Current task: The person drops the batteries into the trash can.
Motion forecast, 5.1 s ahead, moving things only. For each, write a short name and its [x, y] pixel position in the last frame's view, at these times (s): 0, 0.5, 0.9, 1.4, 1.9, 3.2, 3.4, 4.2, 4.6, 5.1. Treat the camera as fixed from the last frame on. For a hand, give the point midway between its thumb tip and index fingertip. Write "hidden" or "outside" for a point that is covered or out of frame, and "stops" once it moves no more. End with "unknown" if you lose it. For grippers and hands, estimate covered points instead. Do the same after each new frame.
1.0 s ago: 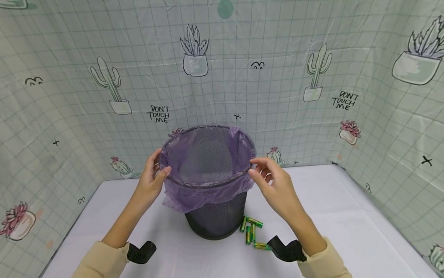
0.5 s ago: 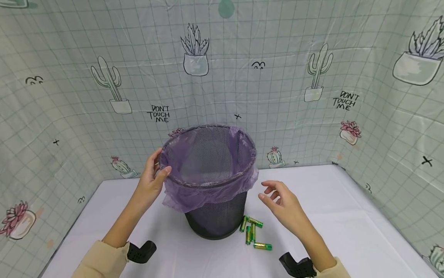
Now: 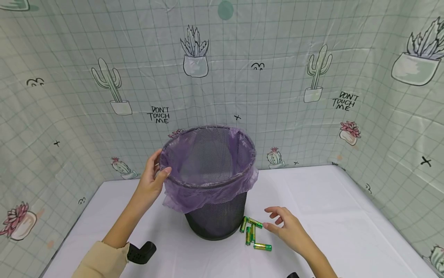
green and gold battery: [262, 247] [262, 247] [262, 247] [262, 247] [263, 247] [264, 216] [264, 205] [233, 177] [220, 178] [214, 182]
right hand: [265, 216] [267, 233] [268, 242] [267, 246] [270, 248] [269, 219] [270, 209] [242, 179] [224, 180] [218, 183]

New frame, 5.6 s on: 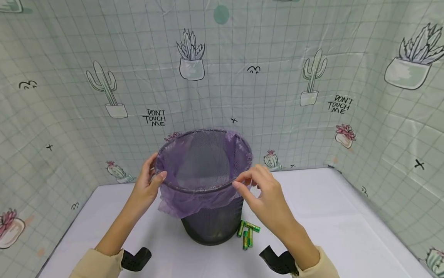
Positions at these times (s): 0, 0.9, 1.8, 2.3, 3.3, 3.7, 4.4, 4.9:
green and gold battery: [252, 226] [252, 226] [252, 226] [253, 227] [256, 220] [261, 207] [261, 168] [235, 161]
right hand: [238, 185] [261, 217] [259, 227] [260, 228] [265, 222] [268, 210] [268, 174] [247, 166]

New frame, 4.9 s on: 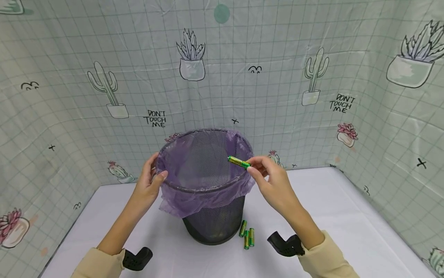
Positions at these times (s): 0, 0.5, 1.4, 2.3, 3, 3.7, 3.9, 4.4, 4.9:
green and gold battery: [252, 237] [252, 237] [252, 237] [252, 237] [252, 238] [251, 238] [251, 237] [251, 232] [257, 203]
right hand: [250, 167] [248, 168] [258, 200] [255, 233] [255, 238] [257, 240] [257, 239] [258, 235] [261, 207]

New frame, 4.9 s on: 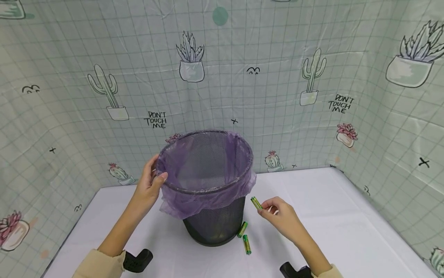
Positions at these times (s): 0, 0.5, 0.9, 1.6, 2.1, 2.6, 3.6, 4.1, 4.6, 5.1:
green and gold battery: [257, 204] [257, 179] [254, 170] hidden hidden hidden hidden hidden hidden hidden
right hand: [261, 208] [262, 185] [258, 177] [236, 173] [255, 185] [256, 216] [250, 249] [250, 248] [252, 249] [254, 247]

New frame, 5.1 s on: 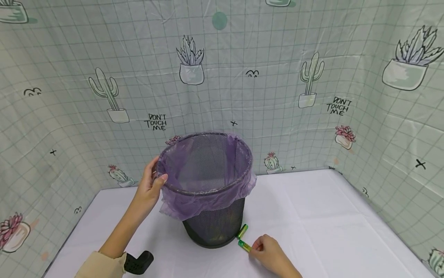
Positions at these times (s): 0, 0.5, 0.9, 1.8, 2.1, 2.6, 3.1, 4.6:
green and gold battery: [245, 246] [247, 231] [257, 200] [232, 168] [228, 176] [225, 172] [217, 176] hidden
right hand: [254, 249] [255, 234] [265, 205] [243, 174] [233, 173] [229, 171] [219, 172] [252, 208]

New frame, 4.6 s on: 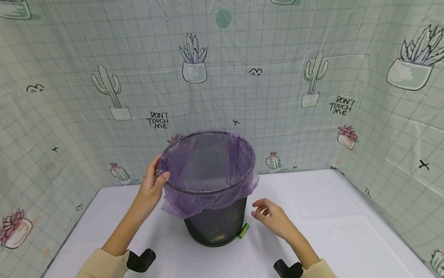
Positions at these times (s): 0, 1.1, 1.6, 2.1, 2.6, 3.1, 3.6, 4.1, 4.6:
green and gold battery: [243, 231] [244, 232] [243, 238] [243, 240] [244, 234] [252, 210] [243, 182] [232, 177] hidden
right hand: [254, 207] [248, 229] [249, 234] [250, 239] [251, 234] [259, 212] [252, 187] [242, 179] unknown

